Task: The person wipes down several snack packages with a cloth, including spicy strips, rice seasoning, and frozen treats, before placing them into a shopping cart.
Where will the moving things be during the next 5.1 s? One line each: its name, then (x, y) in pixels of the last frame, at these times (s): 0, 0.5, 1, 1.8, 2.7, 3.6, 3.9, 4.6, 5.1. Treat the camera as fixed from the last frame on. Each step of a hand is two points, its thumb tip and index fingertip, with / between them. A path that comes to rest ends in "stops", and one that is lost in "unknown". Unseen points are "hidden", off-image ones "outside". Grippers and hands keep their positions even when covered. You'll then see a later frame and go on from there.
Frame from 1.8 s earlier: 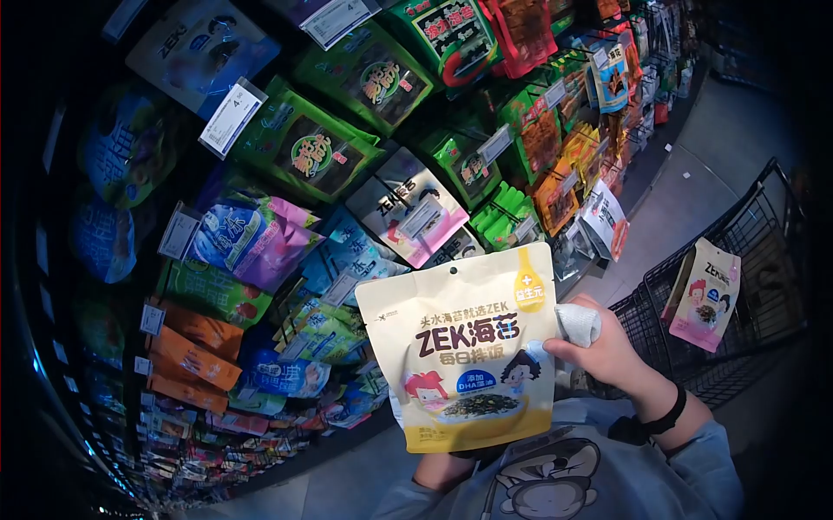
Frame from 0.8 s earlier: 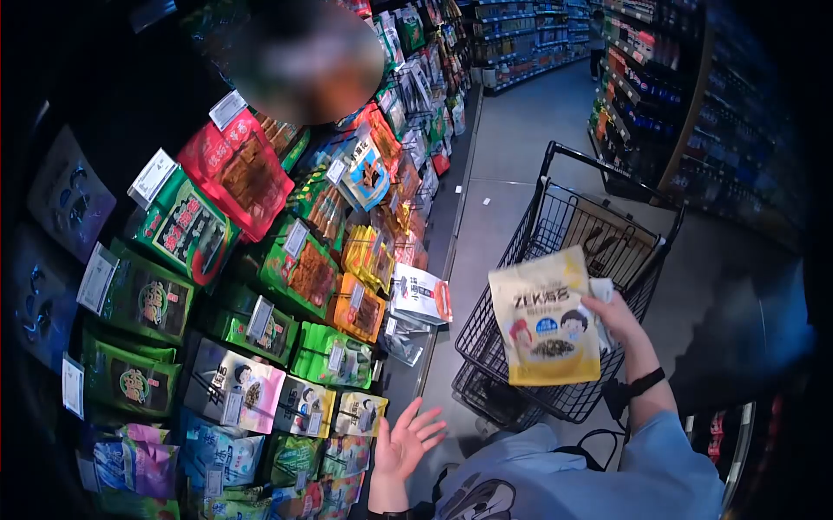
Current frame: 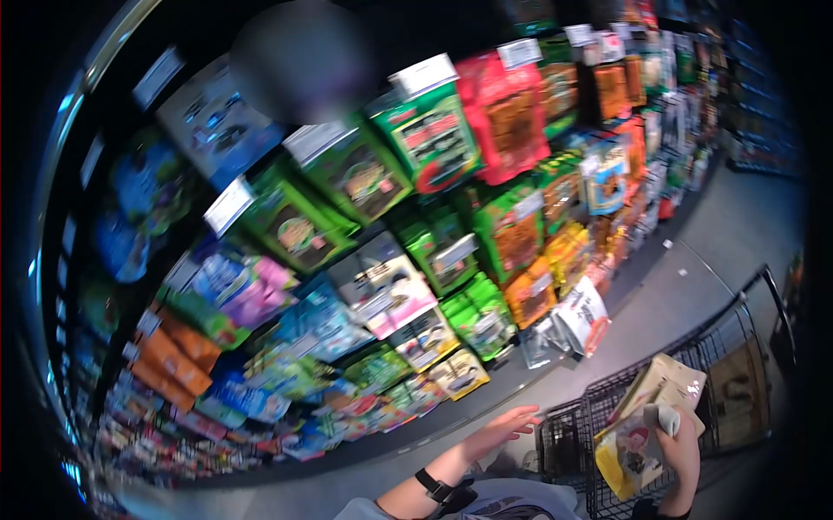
yellow ZEK seaweed pouch: (630, 452) (613, 464) (631, 456) stops
white cloth: (668, 420) (592, 428) (388, 384) (344, 369) (349, 383) (397, 410) (491, 375) (489, 383) (405, 416)
light blue plum jelly bag: (323, 325) (323, 325) (323, 325) (326, 360) (395, 387) (404, 376) (408, 379) (423, 355) (405, 372)
left hand: (525, 417)/(536, 409) (412, 402)/(425, 394) (317, 377)/(307, 362) (316, 374)/(319, 366) (368, 411)/(383, 399) (366, 378)/(401, 379) (371, 377)/(401, 371) (389, 377)/(397, 367) (375, 403)/(409, 394)
right hand: (660, 430)/(665, 417) (583, 436)/(587, 422) (385, 370)/(386, 364) (339, 356)/(343, 350) (350, 417)/(332, 386) (406, 451)/(372, 428) (478, 394)/(485, 376) (464, 385)/(478, 362) (396, 453)/(372, 420)

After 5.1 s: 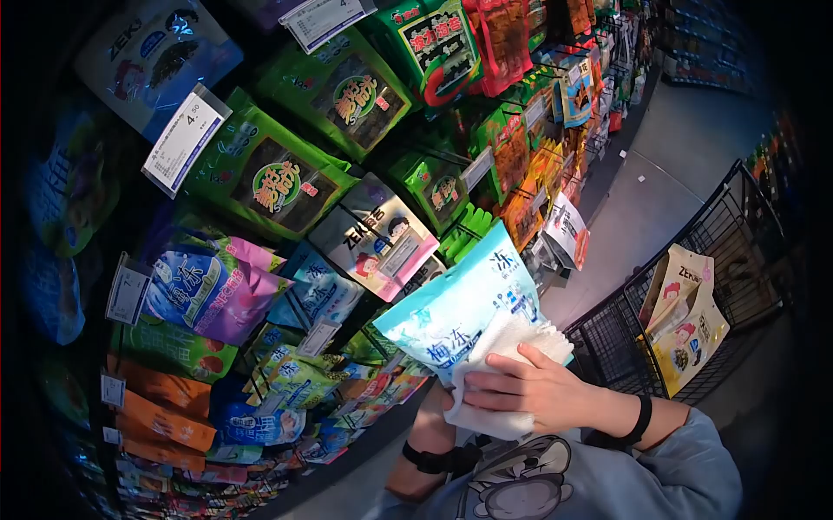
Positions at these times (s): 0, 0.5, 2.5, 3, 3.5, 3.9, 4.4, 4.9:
white cloth: (505, 374) (504, 318) (609, 325) (614, 323) (630, 322) (650, 322) (687, 315) (735, 320)
light blue plum jelly bag: (466, 325) (484, 371) (521, 362) (526, 359) (540, 355) (556, 352) (589, 338) (689, 307)
left hand: (455, 376)/(473, 350) (478, 418)/(503, 362) unknown
right hand: (510, 422)/(470, 397) (512, 376)/(482, 332) (578, 344)/(574, 306) (582, 340)/(581, 303) (602, 336)/(597, 303) (624, 334)/(619, 302) (666, 320)/(665, 289) (721, 310)/(723, 303)

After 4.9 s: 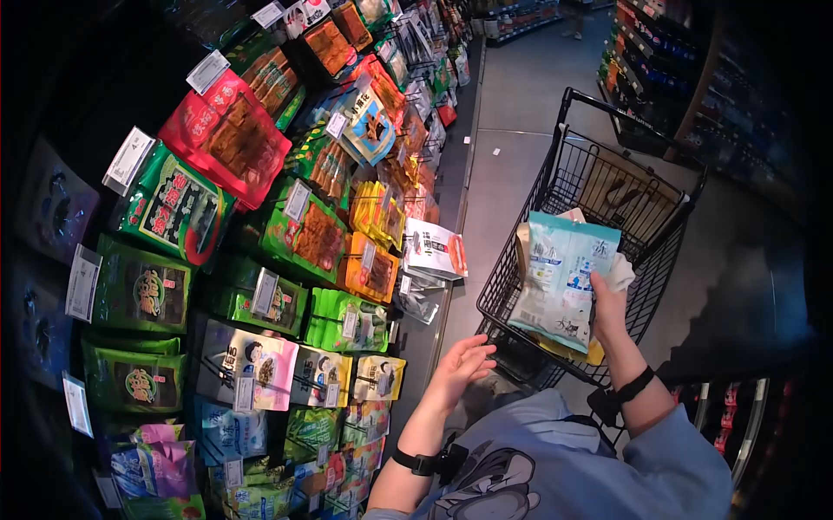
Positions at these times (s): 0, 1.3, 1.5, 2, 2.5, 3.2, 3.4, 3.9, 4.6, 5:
white cloth: (620, 273) (324, 472) (299, 492) (291, 504) (328, 491) (300, 445) (305, 405) (334, 438) (327, 386) (314, 383)
light blue plum jelly bag: (564, 279) (517, 299) stops
green mung bean jelly bag: (247, 491) (247, 491) (247, 491) (273, 515) (310, 502) (353, 432) (333, 445) (314, 418) (317, 421) (327, 425)
left hand: (483, 353)/(483, 339) (311, 517)/(308, 510) outside outside (313, 513)/(316, 500) (352, 469)/(345, 448) (333, 460)/(336, 443) (301, 447)/(322, 427) (299, 441)/(314, 421) (304, 445)/(327, 420)
right hand: (593, 276)/(596, 262) (305, 463)/(315, 462) (284, 491)/(268, 481) (270, 502)/(270, 496) (297, 481)/(298, 481) (332, 493)/(294, 473) (334, 452)/(301, 434) (369, 475)/(342, 477) (357, 406)/(328, 391) (337, 422)/(315, 391)

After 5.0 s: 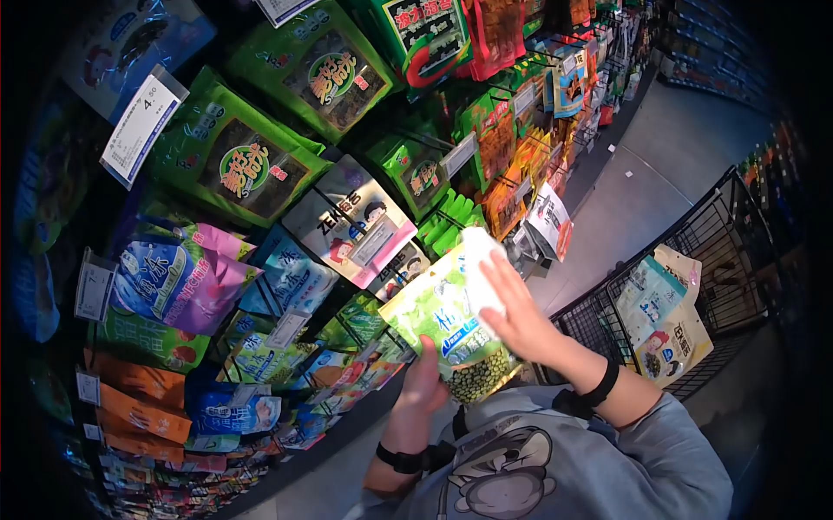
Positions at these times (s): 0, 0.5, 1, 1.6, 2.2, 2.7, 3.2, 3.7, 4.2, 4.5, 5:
white cloth: (483, 270) (519, 364) (497, 339) (476, 330) (466, 312) (536, 285) (526, 333) (536, 338) (553, 317) (474, 349) (481, 350)
green mung bean jelly bag: (453, 322) (454, 324) (441, 301) (420, 316) (461, 359) (452, 336) (457, 328) (454, 339) (480, 276) (433, 286) (431, 300)
left hand: (421, 333)/(449, 318) (406, 327)/(432, 314) (498, 371)/(455, 316) (413, 353)/(444, 324) (446, 401)/(472, 348) (432, 397)/(458, 344) (417, 378)/(444, 337) (422, 391)/(441, 342) (460, 371)/(420, 324) (460, 405)/(463, 340) (410, 362)/(447, 339)
right hand: (482, 323)/(477, 279) (505, 355)/(487, 324) (489, 366)/(487, 319) (494, 395)/(458, 367) (485, 378)/(439, 323) (533, 304)/(528, 280) (514, 335)/(495, 318) (510, 362)/(500, 312) (516, 328)/(519, 297) (482, 417)/(455, 378) (492, 408)/(465, 379)

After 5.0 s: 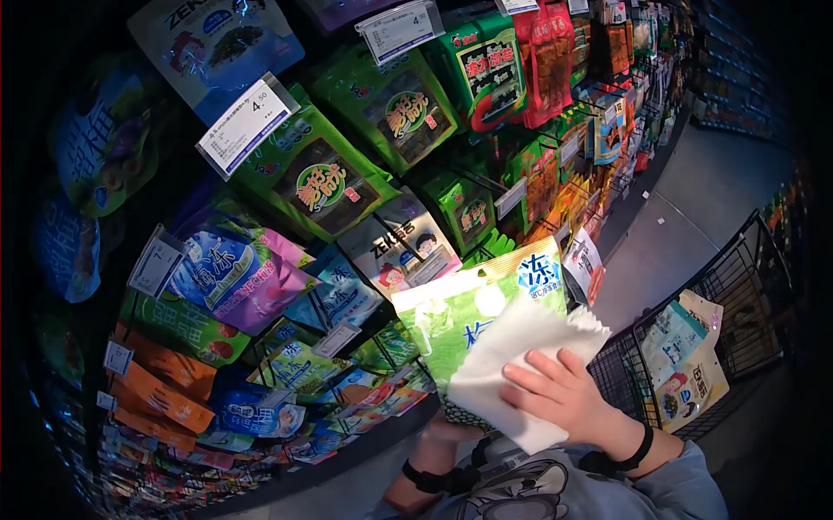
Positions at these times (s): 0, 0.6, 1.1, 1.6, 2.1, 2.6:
white cloth: (523, 369) (586, 334) (570, 360) (574, 356) (575, 354) (572, 362)
green mung bean jelly bag: (479, 325) (483, 344) (487, 336) (500, 328) (504, 334) (507, 336)
left hand: (453, 380)/(489, 362) (452, 444)/(471, 391) (465, 428)/(476, 354) (477, 402)/(481, 362) (462, 364)/(481, 356) (498, 400)/(495, 364)
right hand: (527, 423)/(508, 393) (578, 347)/(574, 318) (555, 374)/(546, 336) (554, 370)/(554, 328) (562, 357)/(550, 340) (548, 390)/(547, 338)

